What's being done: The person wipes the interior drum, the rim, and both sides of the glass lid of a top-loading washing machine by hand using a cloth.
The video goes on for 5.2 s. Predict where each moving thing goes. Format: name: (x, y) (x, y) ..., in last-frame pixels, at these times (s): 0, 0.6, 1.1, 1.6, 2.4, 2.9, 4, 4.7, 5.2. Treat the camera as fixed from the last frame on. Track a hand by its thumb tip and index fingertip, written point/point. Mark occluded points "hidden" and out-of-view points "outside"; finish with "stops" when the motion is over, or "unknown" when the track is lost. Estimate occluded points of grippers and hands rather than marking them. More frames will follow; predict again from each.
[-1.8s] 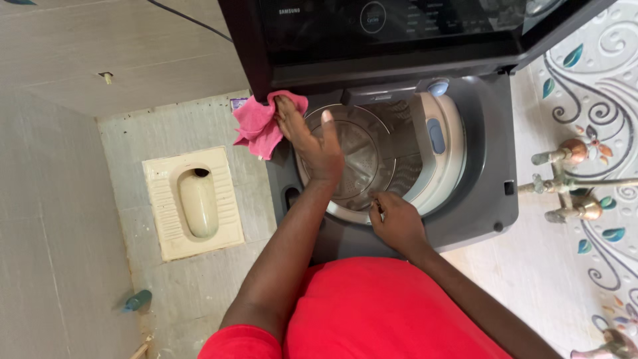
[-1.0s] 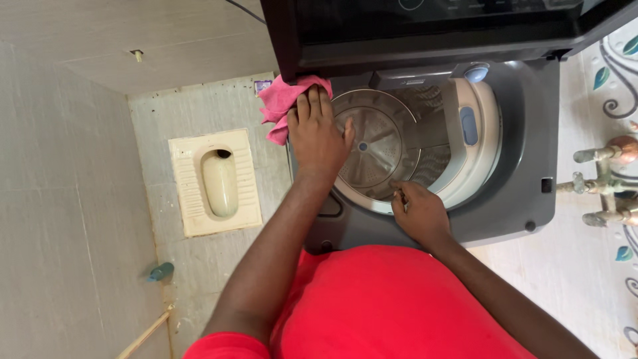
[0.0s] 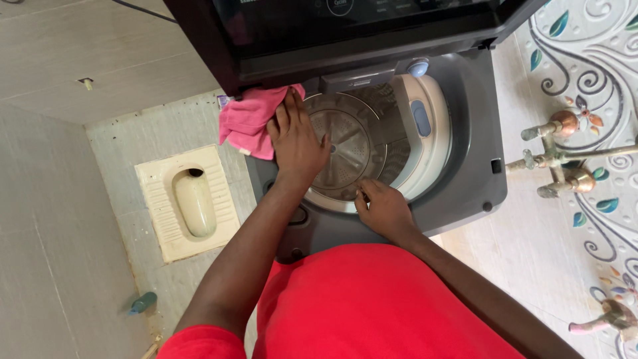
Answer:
pink cloth: (253, 120) (282, 108) (334, 89) (389, 83) (408, 96) (428, 118) (407, 184) (361, 130) (343, 92)
left hand: (328, 134)/(293, 93) (356, 125)/(326, 80) (382, 123)/(370, 77) (415, 115)/(431, 67) (423, 140)/(437, 99) (413, 160)/(441, 149) (397, 209)/(398, 208) (333, 101)/(338, 107) (365, 97)/(356, 81)
right hand: (358, 194)/(359, 188) (361, 194)/(362, 188) (366, 196)/(366, 189) (437, 177)/(435, 170) (480, 169)/(481, 160) (485, 169)/(485, 159) (485, 170)/(484, 162) (482, 169)/(482, 161) (480, 169)/(479, 162)

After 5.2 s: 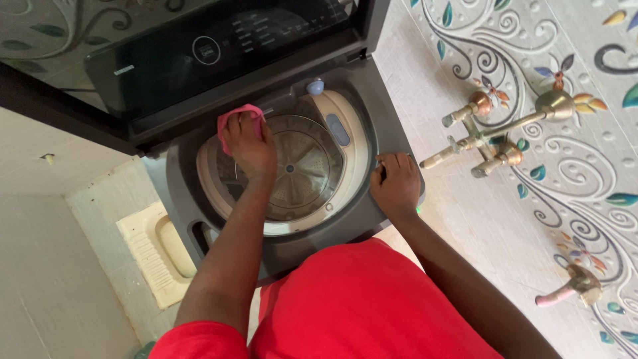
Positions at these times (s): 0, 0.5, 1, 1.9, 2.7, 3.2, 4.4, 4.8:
pink cloth: (240, 124) (280, 106) (227, 122) (266, 121) (288, 111) (268, 120) (295, 109) (302, 135)
left hand: (264, 122)/(249, 111) (317, 120)/(302, 89) (248, 128)/(248, 103) (262, 128)/(250, 118) (291, 116)/(280, 104) (258, 125)/(249, 106) (297, 120)/(285, 107) (287, 137)/(284, 128)

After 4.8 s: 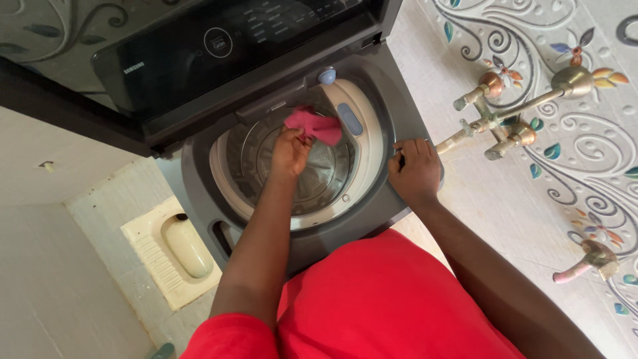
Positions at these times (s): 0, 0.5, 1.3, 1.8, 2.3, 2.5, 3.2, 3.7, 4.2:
pink cloth: (315, 126) (343, 161) (359, 170) (361, 166) (387, 25) (342, 21) (251, 96) (205, 124) (328, 45)
left hand: (300, 129)/(296, 119) (307, 149)/(339, 127) (288, 104)/(281, 128) (284, 105)/(280, 130) (2, 60)/outside outside outside outside outside
right hand: (400, 155)/(398, 149) (395, 155)/(394, 144) (372, 178)/(375, 171) (372, 171)/(370, 155) (385, 41)/(391, 31) (346, 55)/(343, 14) (254, 131)/(227, 103) (216, 146)/(184, 132) (332, 66)/(325, 39)

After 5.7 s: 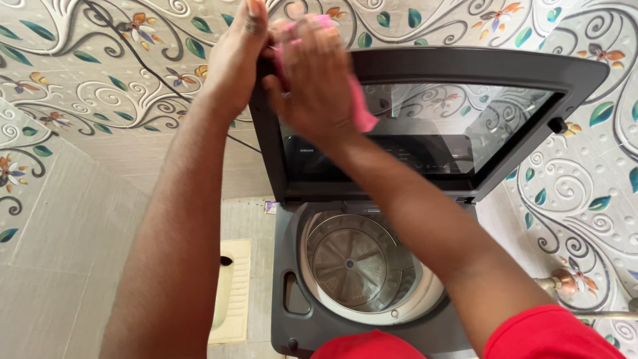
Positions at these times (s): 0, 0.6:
pink cloth: (324, 70) (351, 65)
left hand: (250, 6)/(269, 9) outside/(278, 13)
right hand: (269, 77)/(289, 26) (338, 89)/(339, 44)

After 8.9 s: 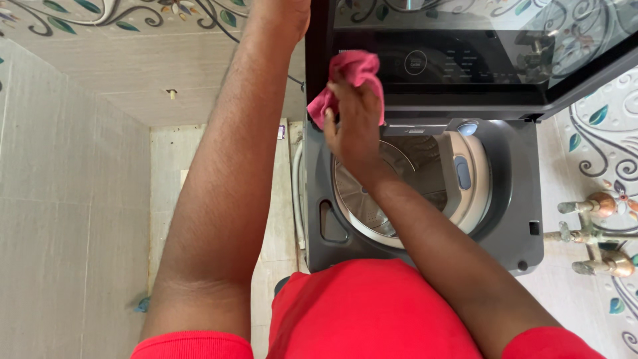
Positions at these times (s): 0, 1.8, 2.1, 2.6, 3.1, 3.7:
pink cloth: (347, 87) (535, 97) (413, 83) (417, 79) (602, 56) (485, 3)
right hand: (333, 117)/(334, 92) (529, 97)/(529, 87) (419, 90)/(409, 75) (433, 84)/(423, 67) (603, 68)/(619, 46) outside

